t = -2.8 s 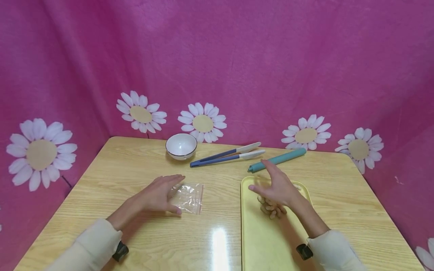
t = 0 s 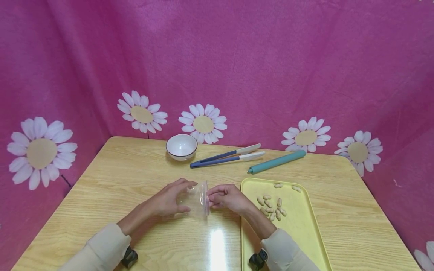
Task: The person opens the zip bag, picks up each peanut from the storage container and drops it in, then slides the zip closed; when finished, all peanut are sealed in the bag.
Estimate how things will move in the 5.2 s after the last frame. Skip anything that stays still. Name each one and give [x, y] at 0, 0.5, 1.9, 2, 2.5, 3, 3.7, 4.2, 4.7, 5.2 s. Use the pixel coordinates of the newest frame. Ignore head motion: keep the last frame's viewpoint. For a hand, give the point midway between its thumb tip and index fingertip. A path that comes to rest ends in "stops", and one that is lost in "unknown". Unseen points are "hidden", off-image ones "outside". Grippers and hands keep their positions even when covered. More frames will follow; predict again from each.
clear plastic zip bag: [195, 199] [197, 199] [204, 209] [205, 210] [206, 210] [207, 209] [208, 205] [211, 203] [210, 201] [209, 199]
left hand: [198, 194] [203, 191] [208, 197] [208, 197] [207, 195] [210, 194] [207, 196] [209, 196] [215, 200] [219, 191]
right hand: [212, 194] [212, 194] [213, 198] [214, 198] [215, 197] [215, 196] [219, 199] stops

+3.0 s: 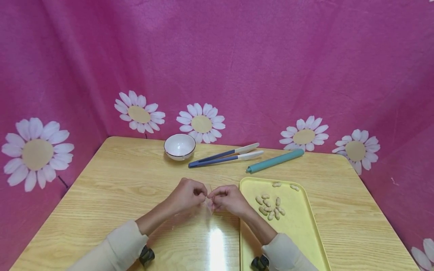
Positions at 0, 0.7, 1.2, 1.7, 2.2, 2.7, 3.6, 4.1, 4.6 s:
clear plastic zip bag: [205, 209] [207, 205] [209, 203] [208, 201] [207, 198] [208, 199] [206, 195] stops
left hand: [208, 194] [206, 196] [207, 196] [213, 200] [217, 191] [217, 197] [213, 191] stops
right hand: [214, 196] [217, 198] [220, 198] [221, 197] [219, 198] [220, 198] [256, 179] [266, 190] [266, 193]

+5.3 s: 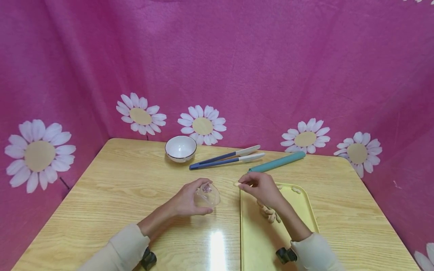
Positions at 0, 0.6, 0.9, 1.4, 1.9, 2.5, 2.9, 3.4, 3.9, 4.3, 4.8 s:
peanut in shell: [237, 184] [215, 194] hidden hidden hidden hidden hidden hidden hidden hidden hidden
peanut in shell: [260, 203] [260, 203] [260, 203] [260, 203] [260, 202] [257, 195] [244, 187] [222, 193] hidden hidden hidden
right hand: [240, 183] [221, 192] [227, 188] [252, 187] [260, 195] [257, 192] [247, 187] [228, 188] [226, 189] [244, 185] [268, 179]

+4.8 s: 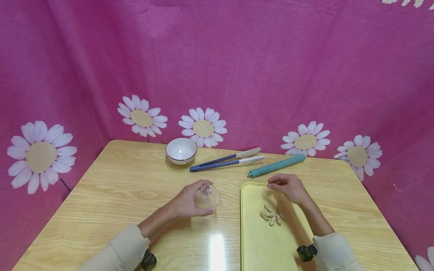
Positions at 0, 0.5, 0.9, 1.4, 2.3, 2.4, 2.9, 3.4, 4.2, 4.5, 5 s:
peanut in shell: [278, 189] [278, 189] [279, 191] [264, 185] [217, 191] [214, 194] hidden hidden hidden hidden hidden
peanut in shell: [268, 208] [268, 208] [268, 208] [268, 208] [268, 208] [268, 208] [268, 208] [268, 208] [265, 203] [254, 194] [224, 193]
right hand: [268, 181] [278, 185] [279, 188] [264, 184] [221, 191] [220, 192] [239, 192] [264, 196] [265, 198] [254, 192] [227, 191]

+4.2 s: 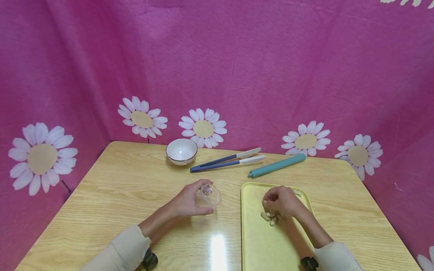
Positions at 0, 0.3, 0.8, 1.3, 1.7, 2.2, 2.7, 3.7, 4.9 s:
peanut in shell: [266, 203] [254, 194] [224, 194] hidden hidden hidden hidden hidden hidden
peanut in shell: [270, 215] hidden hidden hidden hidden [268, 214] [267, 210] [219, 191] hidden
peanut in shell: [265, 216] [265, 216] [265, 216] [265, 216] [265, 216] [265, 216] [265, 216] hidden [259, 208]
right hand: [265, 198] [254, 192] [227, 191] [230, 192] [251, 197] [266, 208] [267, 207] [221, 190] [260, 205]

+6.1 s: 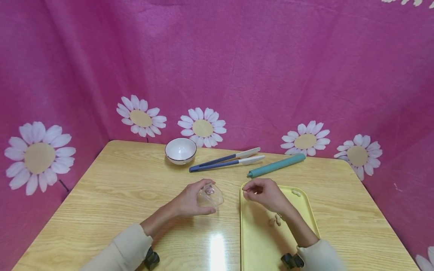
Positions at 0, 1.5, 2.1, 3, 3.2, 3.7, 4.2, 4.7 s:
peanut in shell: [279, 206] [279, 206] [279, 206] [281, 204] [275, 196] [240, 188] [216, 194] hidden
right hand: [246, 191] [256, 192] [277, 199] [282, 200] [274, 193] [243, 185] [222, 190] [239, 192]

